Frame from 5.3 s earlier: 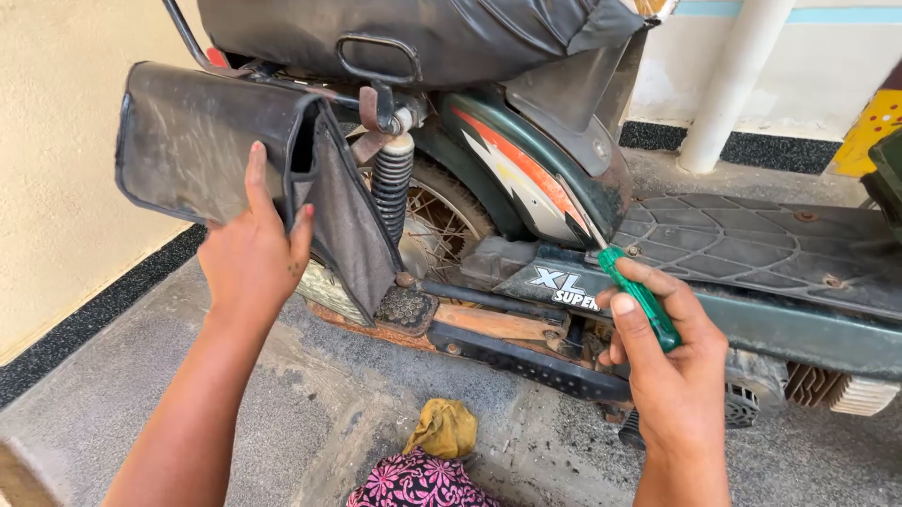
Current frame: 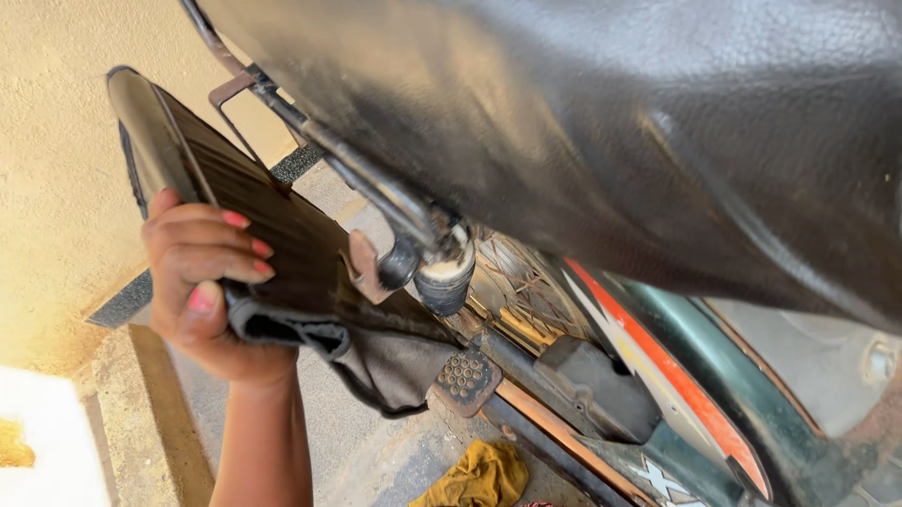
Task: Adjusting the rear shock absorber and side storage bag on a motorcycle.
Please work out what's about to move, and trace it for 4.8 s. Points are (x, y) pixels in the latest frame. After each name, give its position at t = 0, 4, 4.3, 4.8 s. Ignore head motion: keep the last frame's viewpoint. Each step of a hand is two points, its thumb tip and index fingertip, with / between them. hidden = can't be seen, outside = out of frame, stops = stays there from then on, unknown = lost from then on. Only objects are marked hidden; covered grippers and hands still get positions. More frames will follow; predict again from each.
black side storage bag: (275, 246) (234, 157) (218, 200) (248, 264)
left hand: (197, 281)/(258, 266) (149, 158)/(187, 123) (98, 226)/(186, 161) (72, 345)/(116, 333)

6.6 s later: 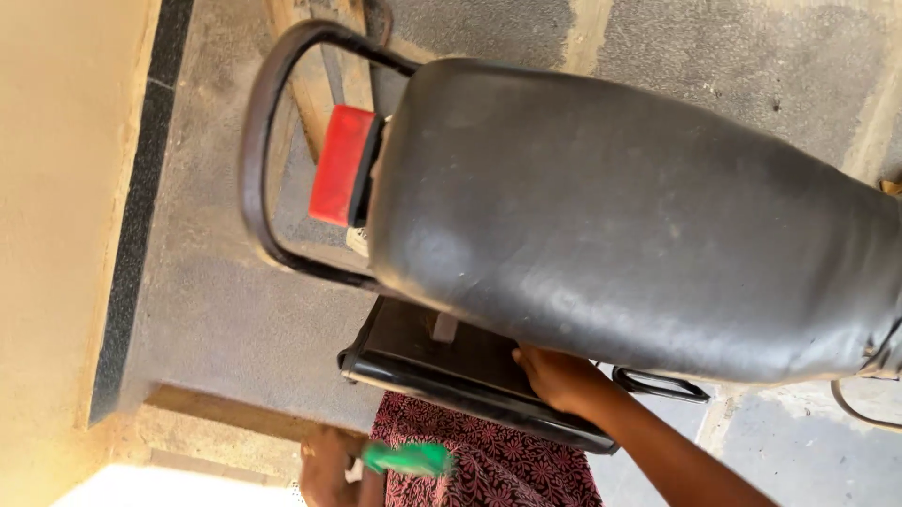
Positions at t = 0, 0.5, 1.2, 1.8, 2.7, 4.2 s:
green-handled screwdriver: (397, 458) (315, 363) (319, 361) (316, 356) (320, 342) (373, 354)
black side storage bag: (472, 372) (463, 375) (469, 372) (469, 373) (465, 369) (438, 379)
left hand: (386, 445)/(386, 442) (358, 358)/(344, 378) (359, 357)/(345, 358) (353, 355)/(345, 373) (349, 349)/(338, 387) (376, 363)/(355, 388)
right hand: (516, 356)/(517, 335) (504, 337)/(510, 322) (530, 329)/(541, 308) (534, 328)/(530, 324) (528, 321)/(535, 315) (474, 306)/(471, 296)

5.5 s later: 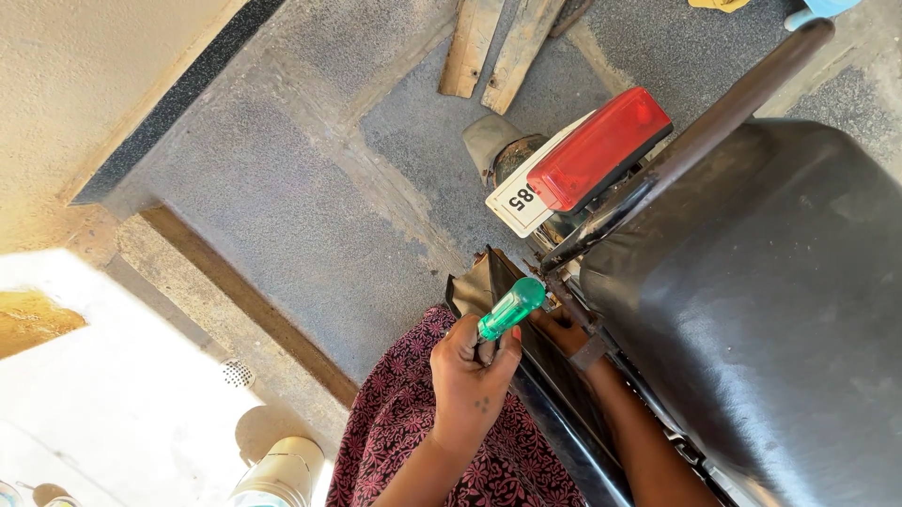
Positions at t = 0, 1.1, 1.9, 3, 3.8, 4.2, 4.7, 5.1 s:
green-handled screwdriver: (506, 314) (506, 330) (476, 302) (485, 301) (477, 295) (476, 294) (471, 293) (468, 293)
left hand: (514, 332)/(478, 359) (521, 343)/(490, 369) (530, 366)/(496, 358) (519, 361)/(481, 369) (516, 355)/(480, 366) (512, 353)/(476, 364) stops
right hand: (533, 315)/(542, 319) (545, 328)/(546, 324) (544, 344)/(547, 342) (540, 328)/(535, 326) (538, 329)/(535, 325) (537, 322)/(542, 324) (537, 322)/(540, 323) (537, 317)/(537, 315)

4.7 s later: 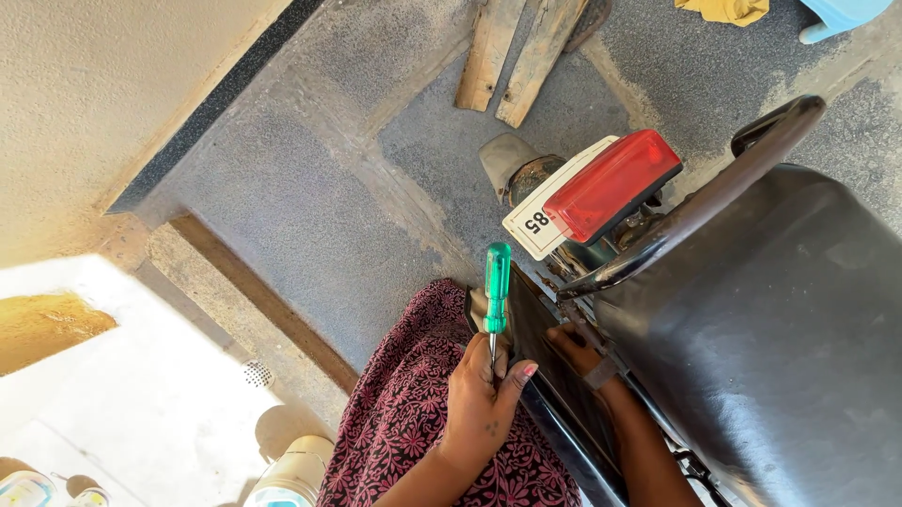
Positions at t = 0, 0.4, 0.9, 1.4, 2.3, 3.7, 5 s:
green-handled screwdriver: (496, 304) (493, 304) (492, 304) (492, 304) (492, 307) (489, 296) (472, 296)
black side storage bag: (552, 392) (551, 392) (552, 390) (552, 389) (552, 392) (563, 399) (574, 400)
left hand: (532, 361)/(499, 370) (531, 361)/(496, 373) (530, 361)/(494, 372) (530, 362)/(493, 373) (530, 363)/(494, 374) (531, 363)/(500, 371) (511, 357)/(482, 365)
right hand: (551, 332)/(554, 333) (551, 327)/(551, 326) (551, 327)/(553, 325) (552, 323)/(552, 321) (552, 334)/(546, 330) (569, 310)/(560, 303) (516, 233)/(510, 228)

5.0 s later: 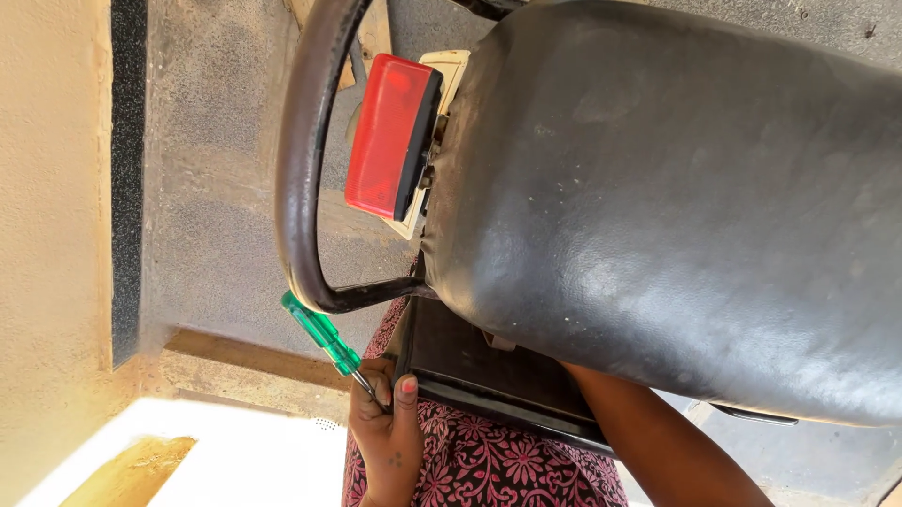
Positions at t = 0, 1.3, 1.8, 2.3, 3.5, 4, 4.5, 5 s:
green-handled screwdriver: (333, 346) (332, 341) (337, 331) stops
black side storage bag: (496, 377) (509, 383) (512, 380) (516, 377) stops
right hand: (323, 267)/(335, 256) (562, 367)/(568, 356) (528, 327)/(541, 301) (566, 320)/(582, 279) (576, 328)/(593, 282) (575, 320)/(591, 277) unknown

